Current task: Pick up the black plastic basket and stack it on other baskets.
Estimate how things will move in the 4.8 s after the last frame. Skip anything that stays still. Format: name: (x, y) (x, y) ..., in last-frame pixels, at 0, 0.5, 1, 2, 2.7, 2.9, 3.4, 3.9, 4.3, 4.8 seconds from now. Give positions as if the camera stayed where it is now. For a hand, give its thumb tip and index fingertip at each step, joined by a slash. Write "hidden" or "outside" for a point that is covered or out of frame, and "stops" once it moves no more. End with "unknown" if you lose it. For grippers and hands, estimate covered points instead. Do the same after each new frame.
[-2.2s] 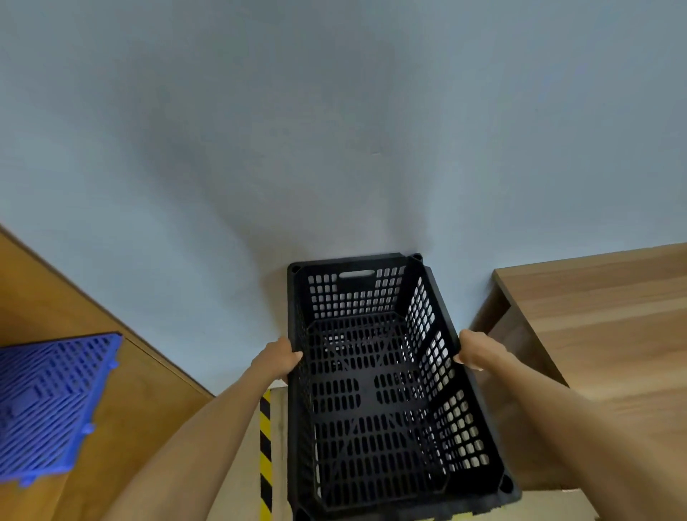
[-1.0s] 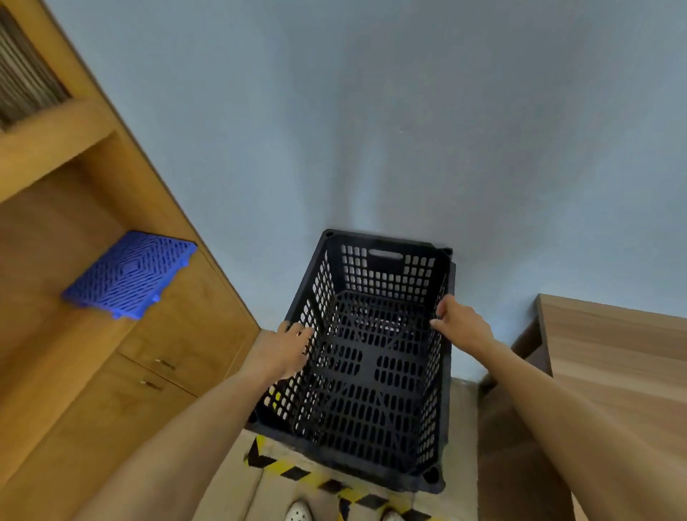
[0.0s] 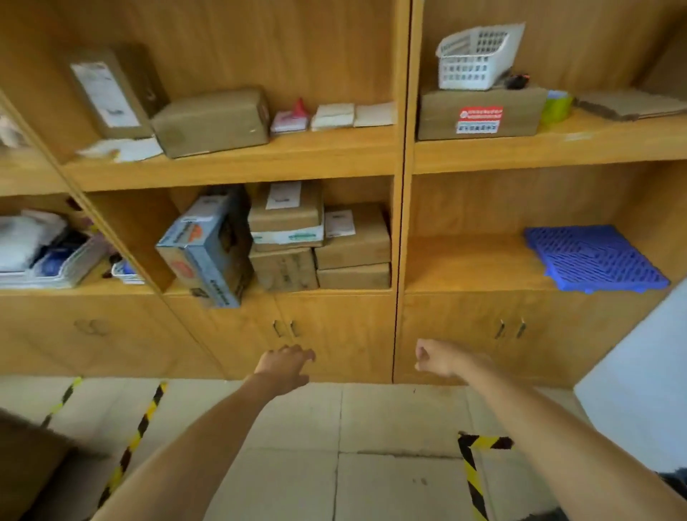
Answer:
left hand: (309, 377)/(315, 358) (125, 438)/(130, 417) (64, 470)/(62, 459) outside outside outside outside outside outside outside
right hand: (416, 366)/(420, 364) (228, 369)/(233, 365) (177, 345)/(182, 343) outside outside outside outside outside outside outside

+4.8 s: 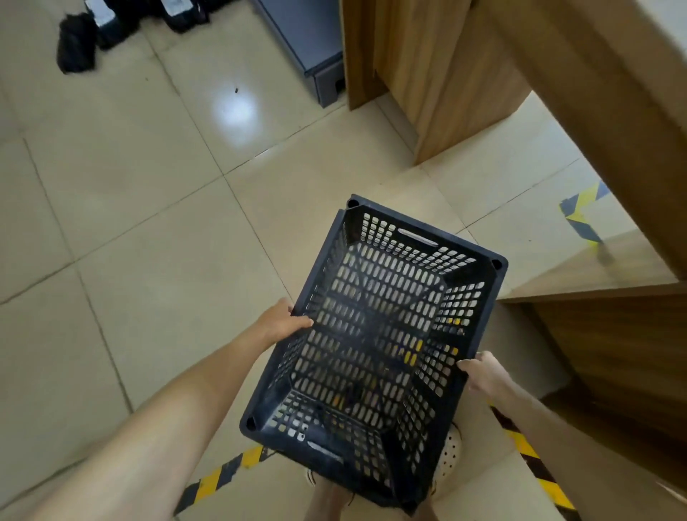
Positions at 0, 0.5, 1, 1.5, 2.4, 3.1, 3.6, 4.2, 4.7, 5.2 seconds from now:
black plastic basket: (375, 349) (285, 325) outside outside outside hidden hidden hidden hidden hidden
left hand: (313, 321)/(298, 314) (95, 320)/(86, 323) unknown
right hand: (459, 366)/(469, 364) (384, 257)/(394, 268) unknown

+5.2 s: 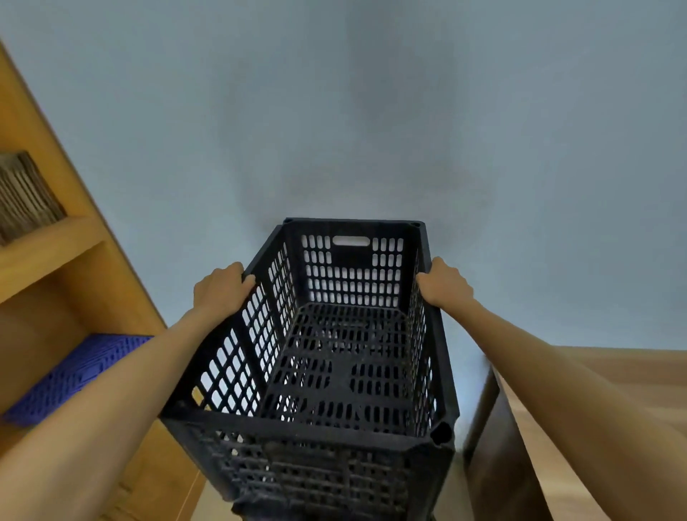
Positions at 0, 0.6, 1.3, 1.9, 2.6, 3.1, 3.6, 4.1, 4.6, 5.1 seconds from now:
black plastic basket: (322, 512) (322, 512) (322, 512) (322, 512) (322, 512) (322, 512) (322, 512) (415, 506) outside outside
black plastic basket: (331, 360) (331, 363) (337, 359) (336, 364) (351, 359) (373, 363) (375, 364) (378, 370) (386, 378) (377, 403)
left hand: (249, 272)/(238, 283) (250, 271)/(237, 281) (251, 280)/(241, 284) (267, 293)/(260, 262) (460, 315)/(417, 320) (450, 358)/(429, 340) (460, 351)/(435, 338) (474, 362)/(428, 348) (479, 380)/(433, 376) (487, 417)/(436, 408)
right hand: (422, 275)/(430, 271) (422, 294)/(432, 275) (430, 304)/(434, 279) (427, 301)/(436, 277) (438, 261)/(426, 248) (443, 300)/(407, 289) (443, 309)/(423, 287) (445, 317)/(427, 291) (445, 334)/(443, 307) (455, 353)/(448, 321)

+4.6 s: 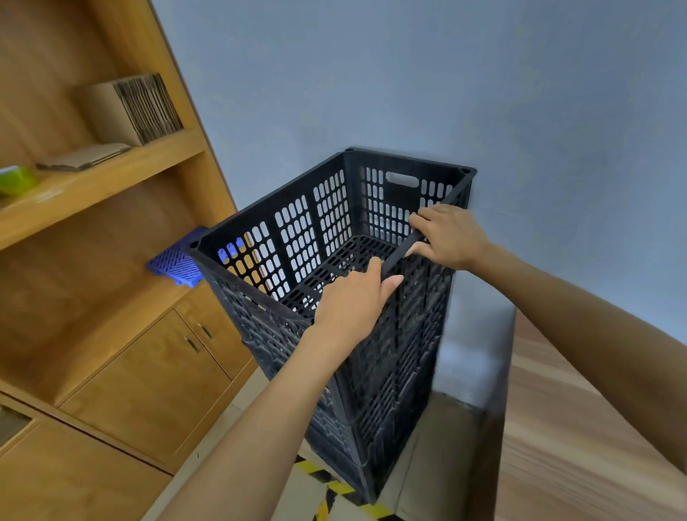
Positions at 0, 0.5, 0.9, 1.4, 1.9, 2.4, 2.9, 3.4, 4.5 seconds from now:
black plastic basket: (349, 389) (345, 393) (340, 392) (354, 394) (372, 386) (352, 378) (349, 374) (358, 384) (330, 406)
black plastic basket: (335, 263) (318, 274) (312, 272) (337, 274) (354, 275) (334, 269) (314, 269) (302, 280) (264, 303)
black plastic basket: (360, 432) (326, 455) (317, 453) (370, 449) (405, 451) (389, 426) (349, 425) (297, 451) (237, 492)
black plastic basket: (365, 468) (324, 495) (316, 491) (376, 486) (416, 483) (400, 456) (357, 455) (293, 486) outside
left hand: (397, 275)/(370, 269) (379, 294)/(356, 286) (378, 294)/(358, 289) (370, 281)/(365, 273) (364, 278)/(362, 270) (279, 261)/(254, 297) (239, 276)/(237, 283) (217, 297)/(236, 288) (154, 292)/(154, 309)
right hand: (401, 245)/(420, 228) (395, 256)/(413, 238) (390, 257)/(412, 235) (397, 257)/(421, 238) (404, 246)/(415, 233) (323, 259)/(367, 254) (320, 259)/(341, 246) (319, 272)/(341, 244) (224, 312)/(281, 293)

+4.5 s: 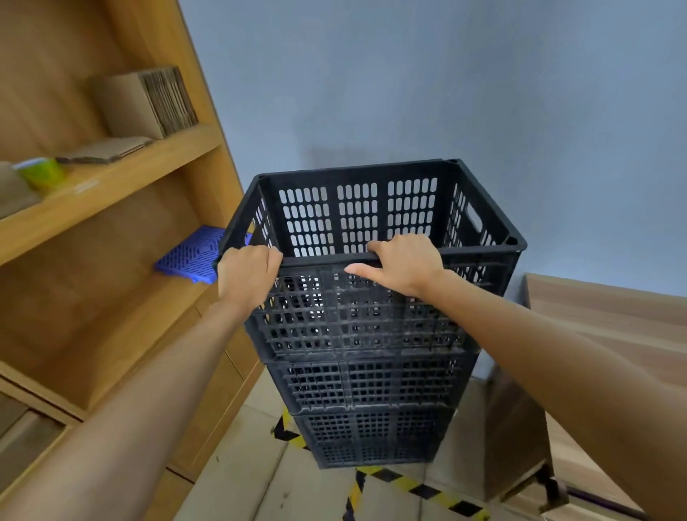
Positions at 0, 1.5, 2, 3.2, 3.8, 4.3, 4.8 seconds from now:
black plastic basket: (370, 381) (316, 360) (294, 328) (336, 302) (327, 287) (335, 284) (340, 297)
black plastic basket: (367, 263) (340, 255) (324, 236) (358, 221) (351, 206) (360, 202) (361, 209)
black plastic basket: (374, 425) (306, 398) (286, 357) (322, 331) (319, 312) (326, 309) (331, 326)
black plastic basket: (376, 453) (297, 421) (280, 375) (314, 347) (313, 326) (319, 324) (325, 343)
left hand: (254, 263)/(257, 278) (291, 229)/(277, 251) (267, 201)/(256, 217) (316, 206)/(316, 213) (308, 173)/(293, 193) (311, 179)/(305, 190) (294, 199)/(300, 201)
right hand: (348, 267)/(378, 254) (333, 250)/(379, 261) (300, 241)/(326, 229) (371, 221)/(397, 209) (347, 208)/(369, 193) (355, 204)/(377, 185) (353, 213)/(373, 199)

